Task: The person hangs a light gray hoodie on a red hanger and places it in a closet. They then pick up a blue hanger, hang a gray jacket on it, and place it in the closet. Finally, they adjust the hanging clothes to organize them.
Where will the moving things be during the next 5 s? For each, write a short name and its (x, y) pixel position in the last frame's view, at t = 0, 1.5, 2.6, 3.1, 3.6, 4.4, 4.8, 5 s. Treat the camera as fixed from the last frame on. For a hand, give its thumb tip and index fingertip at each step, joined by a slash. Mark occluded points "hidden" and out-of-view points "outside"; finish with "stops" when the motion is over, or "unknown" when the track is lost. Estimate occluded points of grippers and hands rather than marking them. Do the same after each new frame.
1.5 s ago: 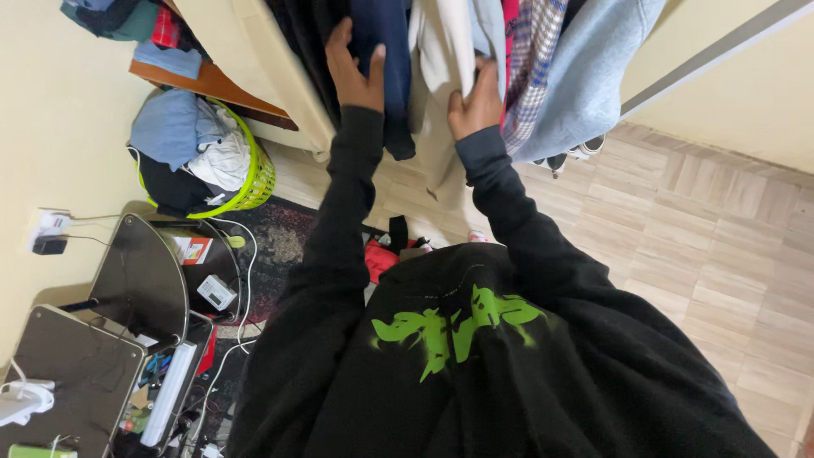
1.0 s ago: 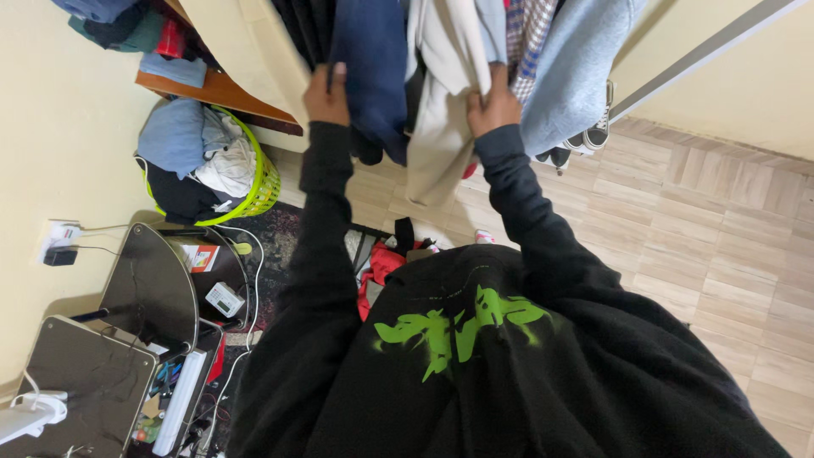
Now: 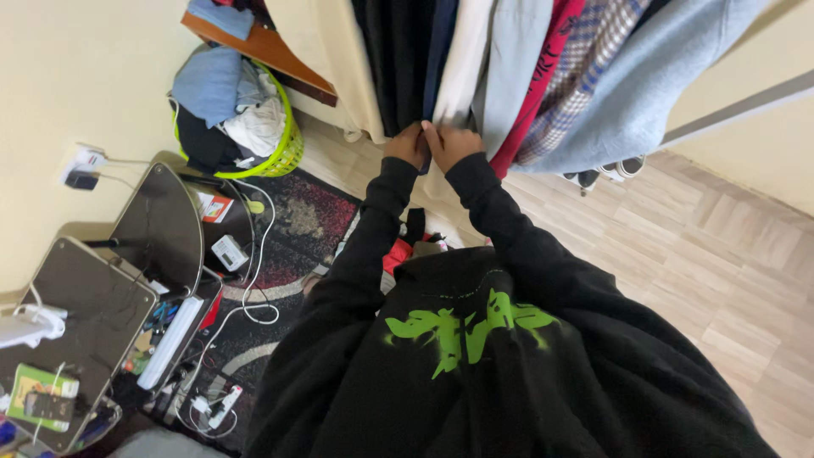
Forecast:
navy blue garment: (439, 61) (499, 283) (499, 283) (499, 283) (499, 283) hidden hidden hidden
cream sweatshirt: (466, 64) (481, 264) stops
left hand: (424, 133)/(424, 128) (397, 292)/(362, 289) outside outside outside outside outside outside
right hand: (426, 127)/(441, 141) (412, 286)/(386, 252) (434, 408)/(403, 387) (442, 413)/(406, 404) (478, 428)/(442, 430) outside outside outside

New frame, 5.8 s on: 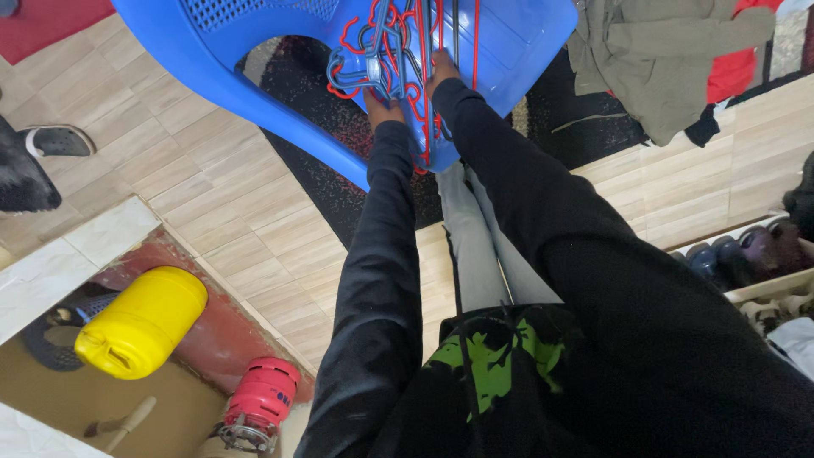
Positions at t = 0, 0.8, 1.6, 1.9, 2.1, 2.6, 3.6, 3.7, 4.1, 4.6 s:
blue plastic hanger: (426, 38) (416, 55) (533, 39) (626, 18) outside outside outside outside outside outside
left hand: (395, 89)/(356, 75) (380, 90)/(374, 87) (487, 109)/(487, 109) (534, 85)/(549, 87) (589, 69)/(588, 63) (711, 45)/(708, 39) outside outside outside outside
right hand: (417, 69)/(425, 37) (409, 88)/(414, 65) (492, 116)/(523, 78) (531, 99)/(603, 51) (594, 62)/(700, 13) (729, 33)/outside outside outside outside outside

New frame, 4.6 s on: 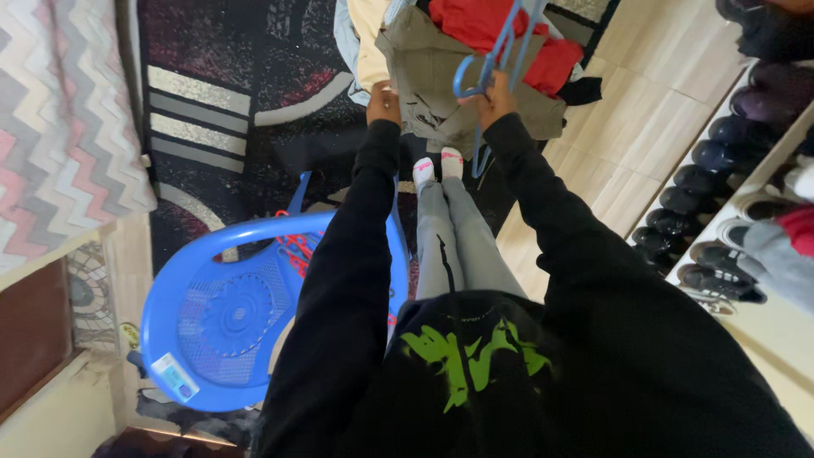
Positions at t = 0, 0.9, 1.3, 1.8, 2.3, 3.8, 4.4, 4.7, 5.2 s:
blue plastic hanger: (502, 66) (419, 61) (429, 73) (476, 84) (487, 59) outside outside outside outside
olive-gray jacket: (445, 87) (442, 73) (441, 53) (485, 61) (460, 82) (625, 37) (700, 117) (635, 121) (603, 142)
left hand: (399, 76)/(390, 66) (386, 42)/(354, 47) (378, 31)/(372, 53) (440, 16)/(421, 40) (438, 53)/(442, 57) outside outside outside outside
right hand: (477, 92)/(486, 74) (399, 70)/(407, 58) (408, 93)/(421, 81) (442, 108)/(450, 98) (461, 80)/(481, 75) outside outside outside outside

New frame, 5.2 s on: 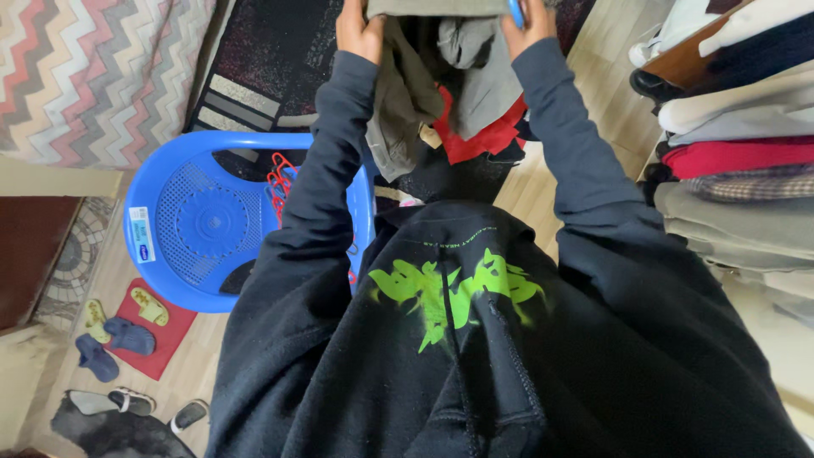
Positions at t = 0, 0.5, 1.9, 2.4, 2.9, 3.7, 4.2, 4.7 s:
blue plastic hanger: (516, 13) (525, 14) (575, 102) (507, 127) (483, 94) (451, 64) (457, 57) (477, 50)
olive-gray jacket: (439, 64) (457, 82) hidden hidden (407, 120) (420, 125) (412, 124) (436, 81)
left hand: (380, 14)/outside (425, 50)/(422, 35) unknown
right hand: (505, 19)/outside (497, 3)/(503, 8) (558, 90)/(559, 86) (513, 137)/(484, 118) (477, 75)/(455, 73) (454, 17)/(447, 32) (473, 8)/(461, 27) (499, 1)/(486, 26)

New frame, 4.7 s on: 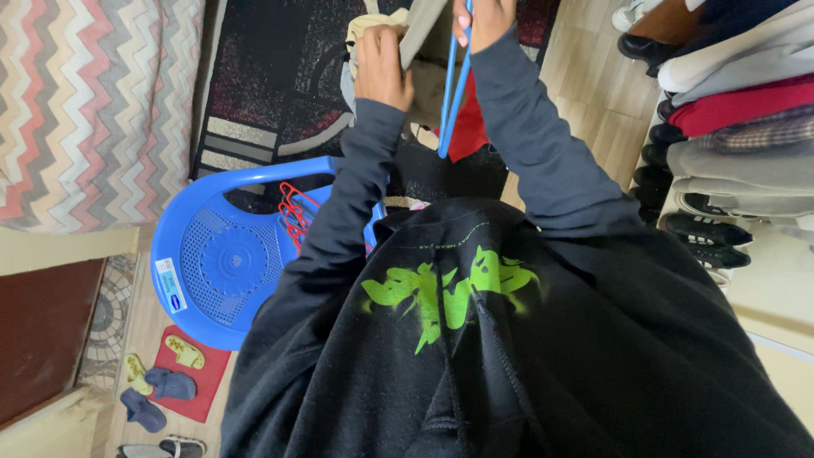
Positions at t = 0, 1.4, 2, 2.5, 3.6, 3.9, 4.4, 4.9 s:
blue plastic hanger: (463, 32) (522, 28) (513, 40) (541, 46) (527, 4) (509, 30) (479, 32) (517, 6)
olive-gray jacket: (426, 64) (469, 76) (462, 83) (469, 87) (461, 67) (490, 56) (466, 52) (475, 46)
left hand: (405, 71)/(399, 29) (442, 65)/(436, 46) (441, 102)/(432, 67) (419, 66)/(421, 42) (414, 54)/(420, 24) (407, 28)/(404, 10) (422, 40)/(400, 14) (378, 61)/outside
right hand: outside/(469, 7) outside outside (579, 3)/(561, 24) outside outside (456, 27)/(471, 27) (489, 4)/(513, 0)

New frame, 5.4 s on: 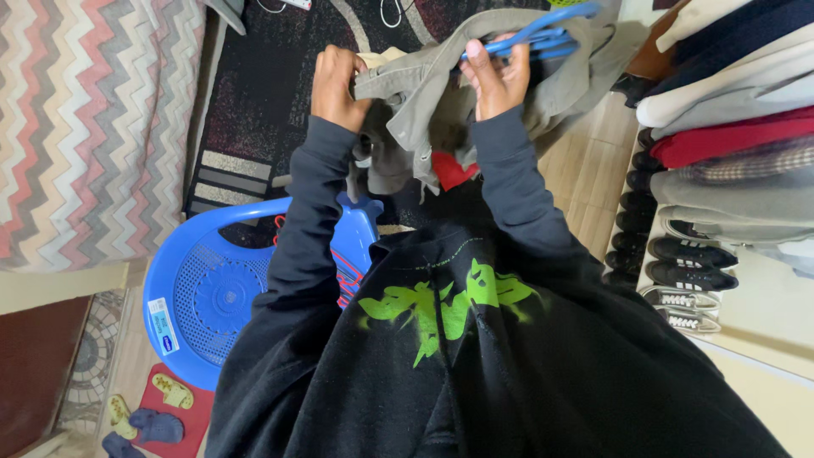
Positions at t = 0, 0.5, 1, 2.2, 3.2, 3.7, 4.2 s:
blue plastic hanger: (515, 46) (463, 77) (448, 81) (477, 75) (465, 77) (475, 76) (460, 73)
olive-gray jacket: (464, 87) (447, 99) (426, 110) (463, 114) (465, 124) (473, 121) (459, 111)
left hand: (367, 88)/(360, 70) (375, 98)/(377, 78) (366, 93)/(364, 76) (459, 70)/(470, 72) (448, 66)/(443, 73) (451, 60)/(453, 61) (427, 60)/(431, 59)
right hand: (475, 48)/(496, 43) (430, 92)/(440, 74) (482, 83)/(495, 48) (485, 64)/(491, 44) (534, 77)/(540, 78) (535, 102)/(546, 102) (547, 114)/(565, 99)

